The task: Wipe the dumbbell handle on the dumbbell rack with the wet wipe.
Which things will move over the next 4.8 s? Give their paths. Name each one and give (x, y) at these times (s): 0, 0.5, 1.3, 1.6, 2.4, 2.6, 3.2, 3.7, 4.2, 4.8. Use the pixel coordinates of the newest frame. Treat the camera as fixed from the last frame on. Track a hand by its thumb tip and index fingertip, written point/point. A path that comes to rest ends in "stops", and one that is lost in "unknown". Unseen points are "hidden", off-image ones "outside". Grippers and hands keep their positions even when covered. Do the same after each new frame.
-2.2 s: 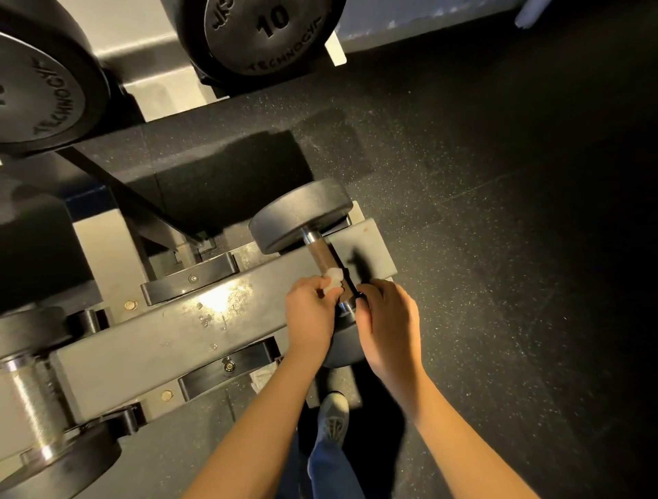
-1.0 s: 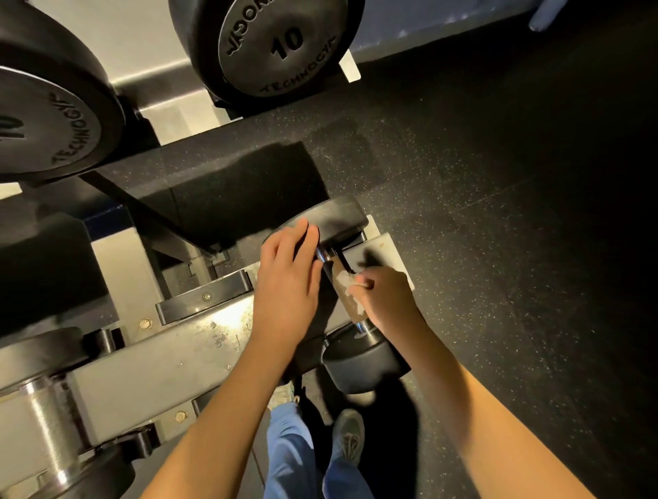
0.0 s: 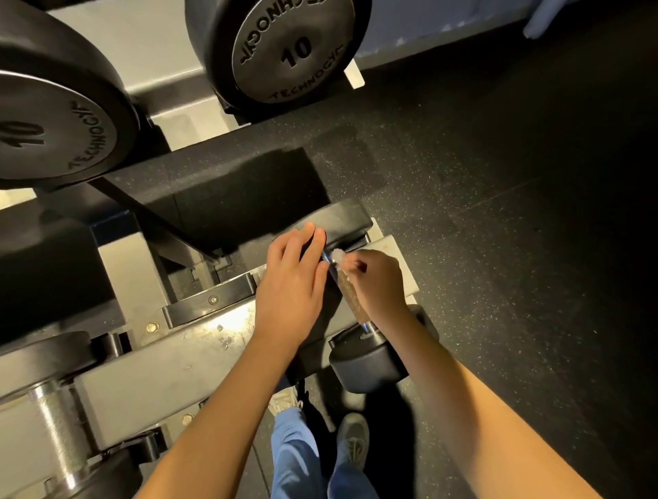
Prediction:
crumpled white wet wipe: (338, 256) (355, 286) (330, 275) (346, 302) (177, 410) (137, 426) (64, 431) (60, 415) (50, 433) (57, 445)
left hand: (323, 258)/(314, 231) (326, 260)/(316, 231) (313, 267)/(313, 229) (313, 275)/(311, 229) (87, 448)/(90, 418) (47, 460)/(52, 432) (28, 472)/(37, 444) (21, 458)/(45, 452) (10, 460)/(45, 445) (24, 460)/(36, 440)
right hand: (346, 259)/(346, 275) (361, 283)/(363, 298) (337, 273)/(339, 271) (355, 300)/(353, 304) (178, 411)/(178, 406) (138, 433)/(134, 435) (69, 435)/(66, 433) (59, 427)/(66, 417) (54, 439)/(55, 433) (61, 449)/(61, 440)

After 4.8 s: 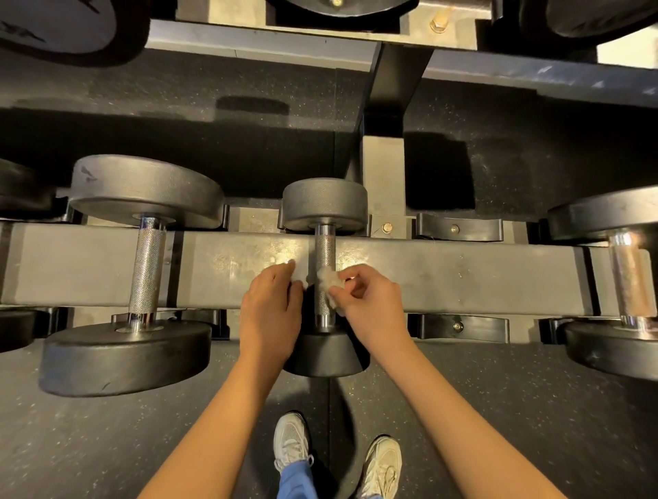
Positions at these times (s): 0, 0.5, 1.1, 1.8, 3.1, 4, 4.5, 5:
crumpled white wet wipe: (329, 282) (299, 245) (313, 241) (314, 284) (127, 266) (139, 246) (140, 237) (140, 233)
left hand: (297, 281)/(303, 270) (297, 248)/(295, 230) (312, 241)/(315, 235) (313, 288)/(317, 288) (117, 267)/(120, 266) (130, 244)/(137, 239) (133, 236)/(143, 228) (129, 233)/(135, 235)
right hand: (333, 287)/(334, 279) (332, 281)/(327, 264) (333, 284)/(326, 276) (344, 291)/(329, 285) (182, 292)/(170, 309) (177, 297)/(167, 287) (183, 296)/(172, 291) (181, 299)/(165, 297)

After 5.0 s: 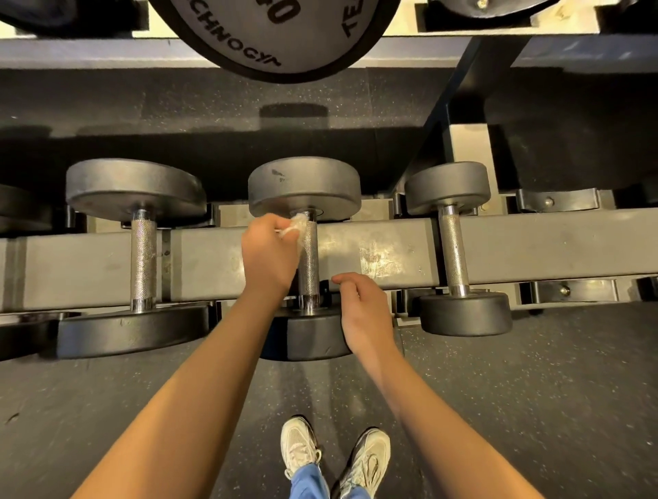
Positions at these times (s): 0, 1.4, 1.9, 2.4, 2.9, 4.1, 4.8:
crumpled white wet wipe: (297, 226) (309, 260) (316, 249) (316, 250) (315, 256) (332, 113) outside
left hand: (290, 227)/(292, 229) (313, 265)/(309, 256) (274, 204)/(272, 171) (273, 202)/(272, 172) (272, 200)/(270, 169) outside outside
right hand: (346, 280)/(329, 280) (313, 255)/(304, 251) (319, 251)/(319, 243) (315, 253)/(315, 249) (317, 260)/(316, 260) (335, 116)/(333, 111) outside

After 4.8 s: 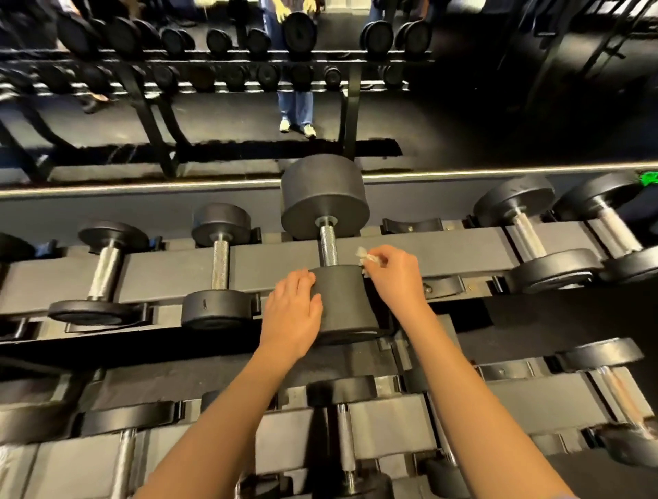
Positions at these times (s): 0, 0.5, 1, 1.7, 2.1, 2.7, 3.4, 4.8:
crumpled white wet wipe: (365, 256) (345, 251) (338, 259) (330, 238) (328, 230) (328, 242) (327, 229) (323, 237)
left hand: (314, 292)/(311, 277) (312, 245)/(312, 246) (301, 240)/(307, 244) (299, 245)/(309, 244) (299, 241)/(311, 246) (300, 239)/(307, 240) (301, 240)/(308, 238) (329, 236)/(328, 234)
right hand: (369, 257)/(367, 257) (347, 252)/(352, 251) (337, 269)/(340, 262) (327, 245)/(332, 239) (327, 236)/(332, 233) (330, 247)/(334, 249) (329, 234)/(331, 234) (344, 248)/(340, 263)

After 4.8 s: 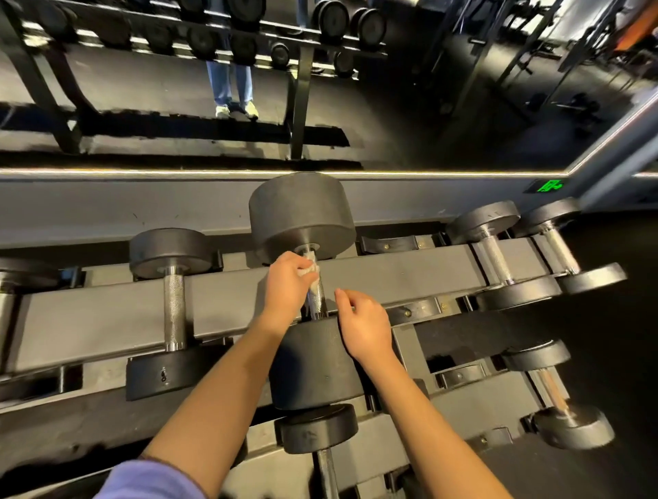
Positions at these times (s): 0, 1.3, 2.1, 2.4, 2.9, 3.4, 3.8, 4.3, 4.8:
crumpled white wet wipe: (307, 271) (314, 281) (310, 300) (289, 299) (157, 312) (166, 297) (172, 295) (171, 294) (169, 319)
left hand: (315, 270)/(312, 266) (315, 280)/(318, 279) (314, 302)/(315, 299) (292, 299)/(293, 297) (161, 313)/(159, 309) (166, 299)/(167, 291) (171, 295)/(173, 290) (168, 294)/(175, 293) (171, 317)/(176, 310)
right hand: (339, 292)/(341, 315) (344, 292)/(338, 307) (342, 294)/(348, 321) (342, 298)/(345, 322) (216, 329)/(217, 339) (199, 356)/(193, 364) (181, 341)/(186, 349) (182, 332)/(191, 327) (189, 334)/(198, 320)

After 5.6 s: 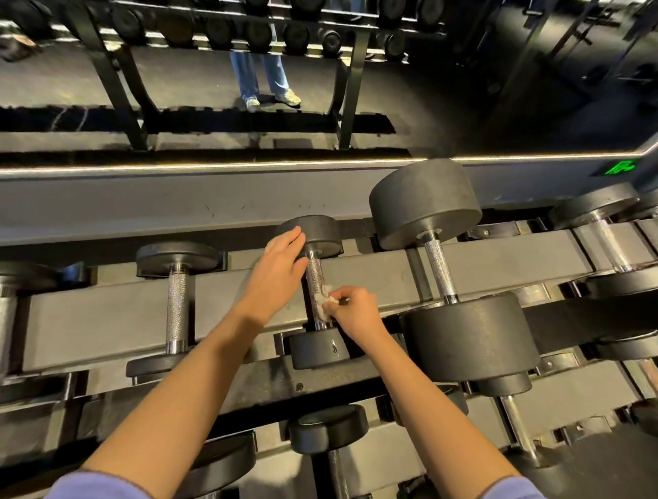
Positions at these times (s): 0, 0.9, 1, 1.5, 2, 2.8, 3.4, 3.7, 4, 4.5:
crumpled white wet wipe: (326, 301) (318, 289) (315, 272) (318, 295) (240, 315) (176, 334) (173, 301) (171, 307) (171, 281) (170, 292)
left hand: (302, 256)/(299, 226) (301, 255)/(301, 229) (300, 254)/(301, 229) (301, 261)/(302, 230) (146, 319)/(131, 289) (145, 335)/(130, 296) stops
right hand: (327, 304)/(328, 301) (323, 288)/(321, 282) (320, 273)/(318, 269) (324, 297)/(322, 294) (247, 316)/(244, 302) (177, 331)/(175, 331) (181, 302)/(175, 300) (173, 307)/(174, 303) (174, 282)/(173, 285) (175, 296)/(172, 302)

